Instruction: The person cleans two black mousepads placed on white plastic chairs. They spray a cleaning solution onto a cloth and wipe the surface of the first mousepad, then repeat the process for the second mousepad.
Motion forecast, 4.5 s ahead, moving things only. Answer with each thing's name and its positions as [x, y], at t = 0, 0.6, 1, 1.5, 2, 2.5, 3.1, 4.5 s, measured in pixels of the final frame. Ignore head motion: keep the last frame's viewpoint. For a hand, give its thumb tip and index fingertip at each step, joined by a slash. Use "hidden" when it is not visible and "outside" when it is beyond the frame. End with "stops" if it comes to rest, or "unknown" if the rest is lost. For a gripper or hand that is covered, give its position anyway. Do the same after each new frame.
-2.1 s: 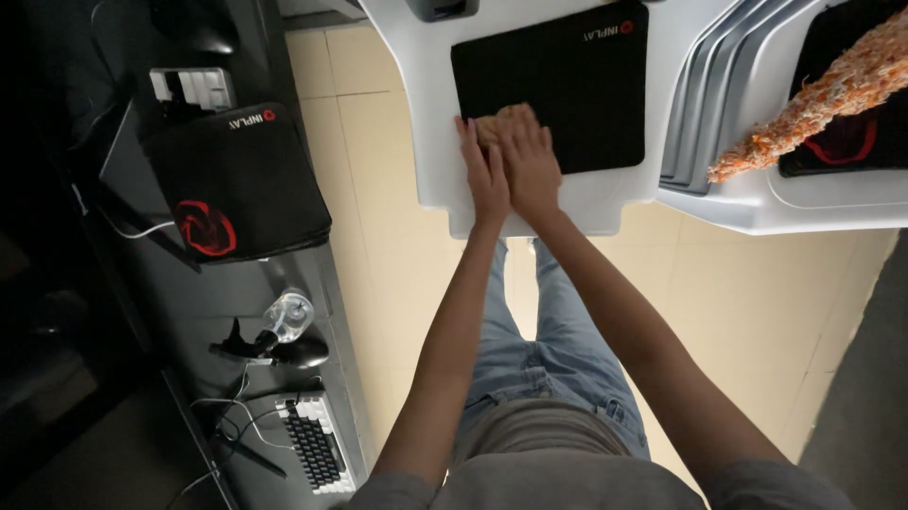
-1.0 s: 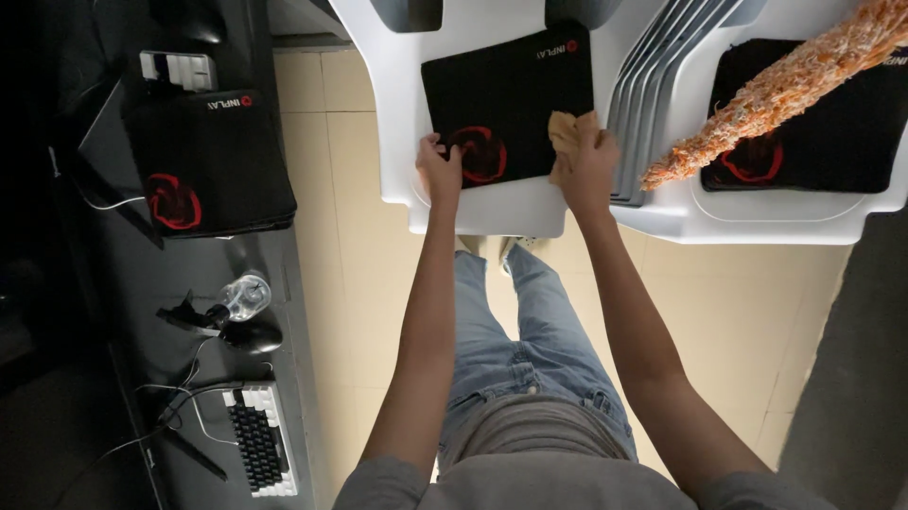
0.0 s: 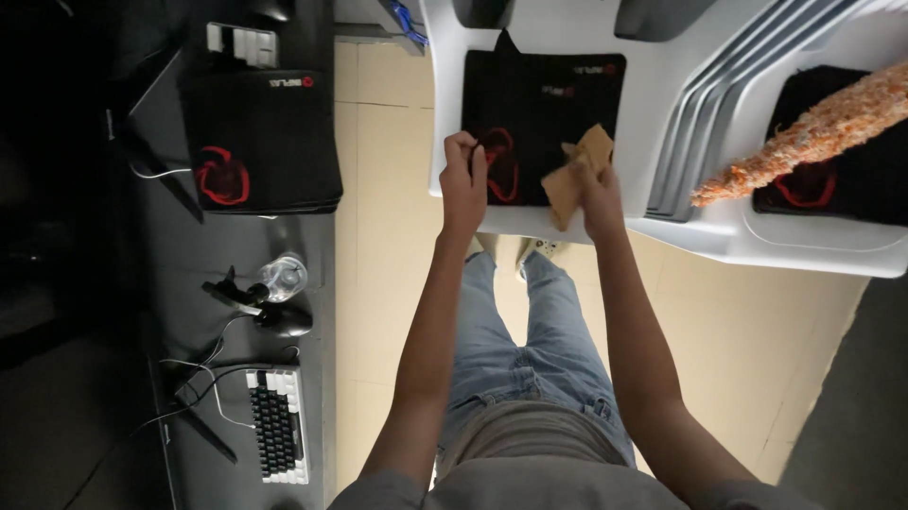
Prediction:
black mousepad with red logo: [532, 127] [354, 171] [261, 187] [252, 153] stops
tan cleaning cloth: [576, 174] [423, 225] [326, 202] [372, 195] [479, 161] [477, 75] [471, 153] [561, 99]
left hand: [480, 147]/[473, 142] [305, 213]/[296, 213] [142, 244]/[122, 241] [286, 208]/[274, 198] [465, 189]/[461, 167] [465, 189]/[460, 157] [463, 189]/[455, 150] [497, 199]/[449, 143]
right hand: [576, 166]/[586, 155] [431, 206]/[415, 207] [320, 195]/[313, 180] [374, 184]/[358, 171] [487, 174]/[490, 153] [476, 90]/[478, 50] [469, 173]/[472, 141] [553, 108]/[577, 73]

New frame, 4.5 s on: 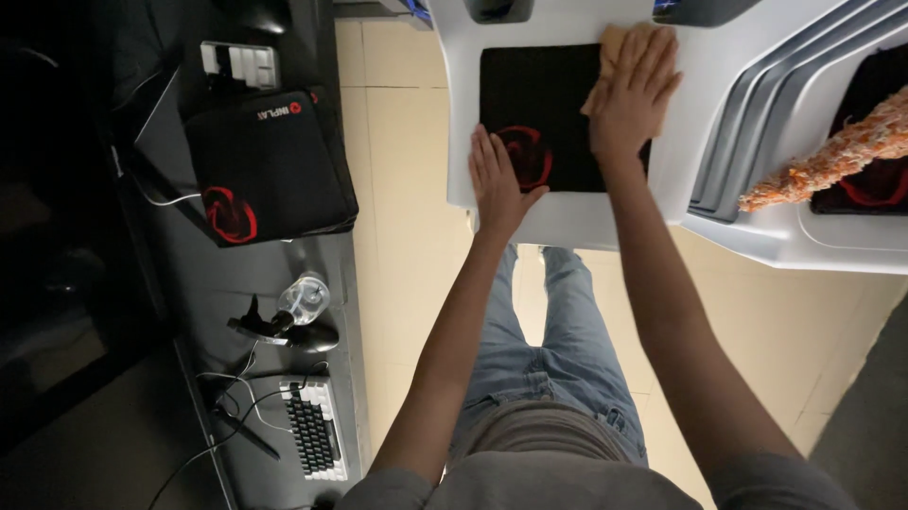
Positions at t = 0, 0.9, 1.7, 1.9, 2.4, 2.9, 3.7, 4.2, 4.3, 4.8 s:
black mousepad with red logo: [565, 118] [565, 118] [592, 94] [584, 92] [555, 133] [389, 176] [273, 174] stops
tan cleaning cloth: [616, 68] [648, 130] [647, 139] [635, 139] [595, 161] [469, 202] [465, 183] [514, 164] [507, 153] [500, 62]
left hand: [549, 189]/[492, 135] [549, 186]/[501, 129] [530, 129]/[509, 116] [538, 123]/[530, 113] [539, 172]/[539, 155] [348, 242]/[337, 229] [383, 210]/[367, 190] [502, 175]/[487, 147] [499, 176]/[481, 145] [483, 176]/[480, 143]
right hand: [606, 80]/[636, 35] [636, 144]/[663, 101] [641, 135]/[665, 97] [630, 139]/[661, 101] [600, 159]/[583, 133] [473, 200]/[456, 191] [469, 173]/[458, 155] [501, 188]/[499, 151] [497, 175]/[497, 138] [493, 72]/[495, 25]

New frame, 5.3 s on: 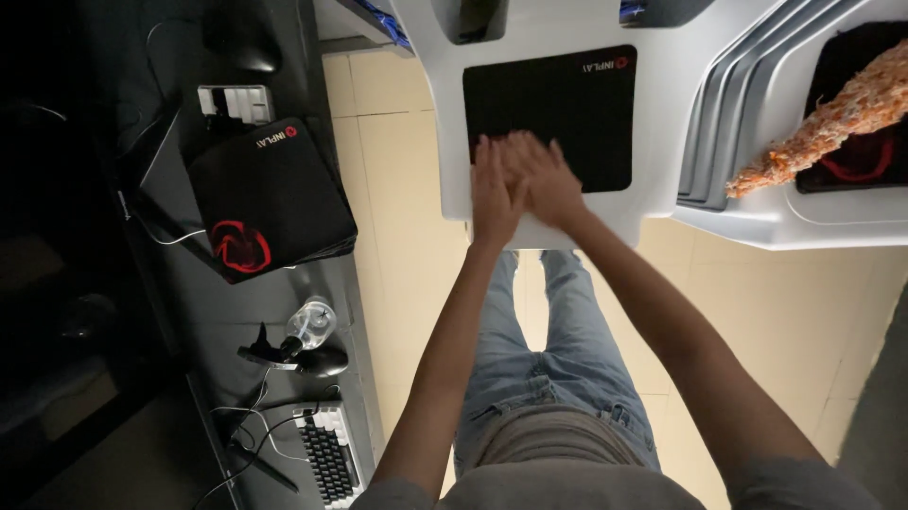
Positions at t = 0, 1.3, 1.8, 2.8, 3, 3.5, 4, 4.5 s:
black mousepad with red logo: [550, 122] [550, 122] [550, 122] [595, 116] [589, 153] [464, 193] [319, 259] [289, 219]
tan cleaning cloth: [516, 156] [577, 68] [589, 132] [642, 129] [688, 156] [653, 204] stops
left hand: [522, 174]/[490, 141] [538, 190]/[501, 144] [541, 187]/[503, 136] [580, 170]/[561, 138] [601, 198]/[585, 159] [466, 303]/[443, 270] [264, 364]/[233, 357] [308, 408]/[283, 401]
right hand: [509, 188]/[502, 145] [572, 81]/[575, 30] [588, 151]/[603, 107] [660, 143]/[671, 103] [631, 151]/[619, 133] [516, 213]/[504, 198] [389, 263]/[379, 243] [362, 393]/[312, 393]

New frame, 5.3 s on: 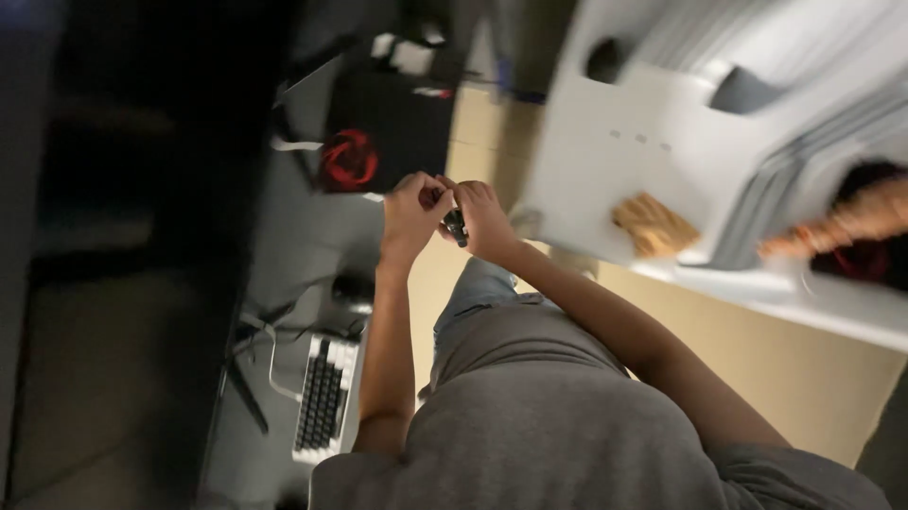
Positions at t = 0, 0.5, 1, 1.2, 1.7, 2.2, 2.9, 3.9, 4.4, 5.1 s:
tan cleaning cloth: [654, 227] [654, 227] [660, 188] [657, 197] [696, 190] [737, 177] [736, 202] [801, 158] [807, 166] [836, 124]
clear spray bottle with black trigger: [455, 224] [671, 243] [710, 263] [709, 263] [717, 242] [714, 230] [738, 237] [742, 262] [747, 258] [729, 256]
left hand: [448, 192]/[439, 190] [692, 191]/[681, 196] [680, 215]/[681, 205] [666, 216]/[665, 203] [730, 177]/[724, 176] [745, 159]/[744, 164] [802, 160]/[795, 161] [883, 109]/[866, 108] [838, 157]/[869, 137] outside/[860, 99]
right hand: [437, 229]/[442, 178] [682, 241]/[704, 222] [726, 260]/[749, 243] [724, 263]/[745, 245] [736, 250]/[754, 219] [743, 238]/[761, 199] [770, 243]/[802, 204] [788, 253]/[801, 230] [799, 250]/[810, 230] [775, 247]/[785, 235]

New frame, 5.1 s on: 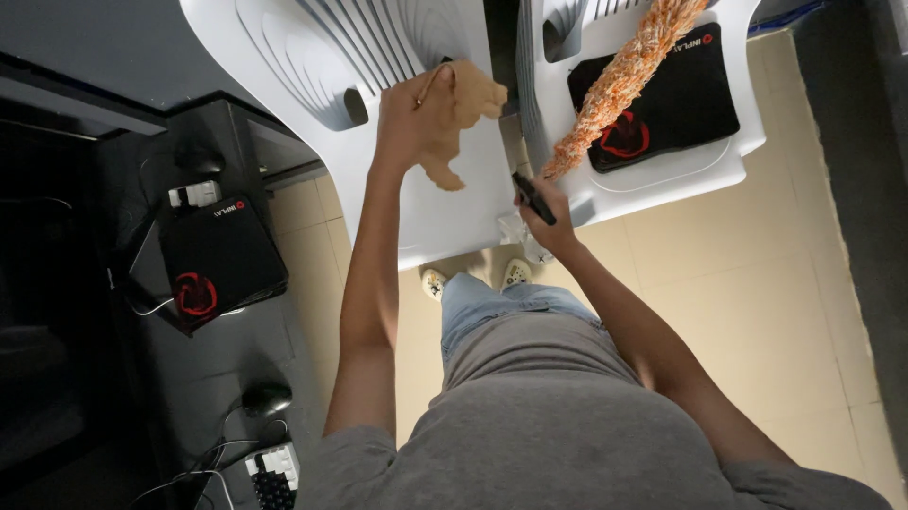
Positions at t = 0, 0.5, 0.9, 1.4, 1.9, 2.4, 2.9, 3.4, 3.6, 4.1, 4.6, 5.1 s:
tan cleaning cloth: [460, 116] [457, 118] [466, 138] [501, 178] [484, 212] [537, 188] [546, 201] [529, 150] [537, 140] [554, 133] [528, 127] [524, 132]
clear spray bottle with black trigger: [528, 222] [519, 229] [510, 224] [521, 203] [557, 209] [595, 211] [600, 209] [583, 225] [569, 233] [555, 240] [529, 240] [524, 248]
left hand: [450, 74]/[449, 97] [439, 78]/[448, 70] [464, 103]/[471, 95] [489, 166]/[500, 138] [479, 170]/[498, 143] [518, 192]/[519, 178] [543, 174]/[522, 170] [540, 108]/[542, 91] [543, 92]/[543, 79] [547, 58]/[551, 38] [514, 60]/[522, 46] [501, 55]/[531, 60]
right hand: [525, 207]/[521, 195] [505, 214]/[503, 207] [495, 211]/[483, 168] [520, 159]/[509, 135] [506, 198]/[482, 171] [552, 198]/[538, 168] [568, 169]/[569, 147] [566, 202]/[559, 181] [555, 213]/[548, 189] [555, 214]/[553, 200] [521, 217]/[516, 204] [516, 224]/[512, 215]

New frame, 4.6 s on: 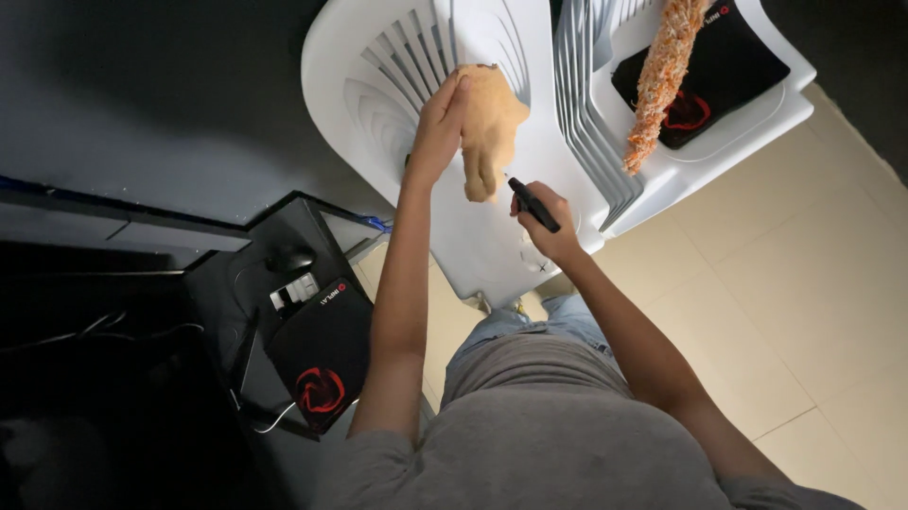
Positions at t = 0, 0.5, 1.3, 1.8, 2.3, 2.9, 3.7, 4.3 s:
tan cleaning cloth: [488, 127] [475, 130] [473, 150] [447, 167] [468, 131] [644, 136] [710, 106] [678, 128]
clear spray bottle with black trigger: [536, 237] [540, 249] [525, 237] [501, 198] [485, 220] stops
orange fluffy duster: [663, 74] [663, 74] [663, 74] [663, 74] [663, 74] [663, 74] [687, 41] [469, 153]
left hand: [467, 80]/[476, 68] [448, 77]/[480, 74] [444, 111]/[451, 100] [410, 147]/[435, 147] [430, 112]/[458, 114] [583, 132]/[587, 128] [594, 160]/[586, 139] [418, 226]/[417, 200]
right hand: [524, 218]/[516, 207] [528, 229]/[521, 221] [516, 221]/[512, 210] [484, 209]/[502, 163] [489, 219]/[504, 151] [658, 160]/[673, 130] [667, 112]/[689, 87] [520, 153]/[514, 141]

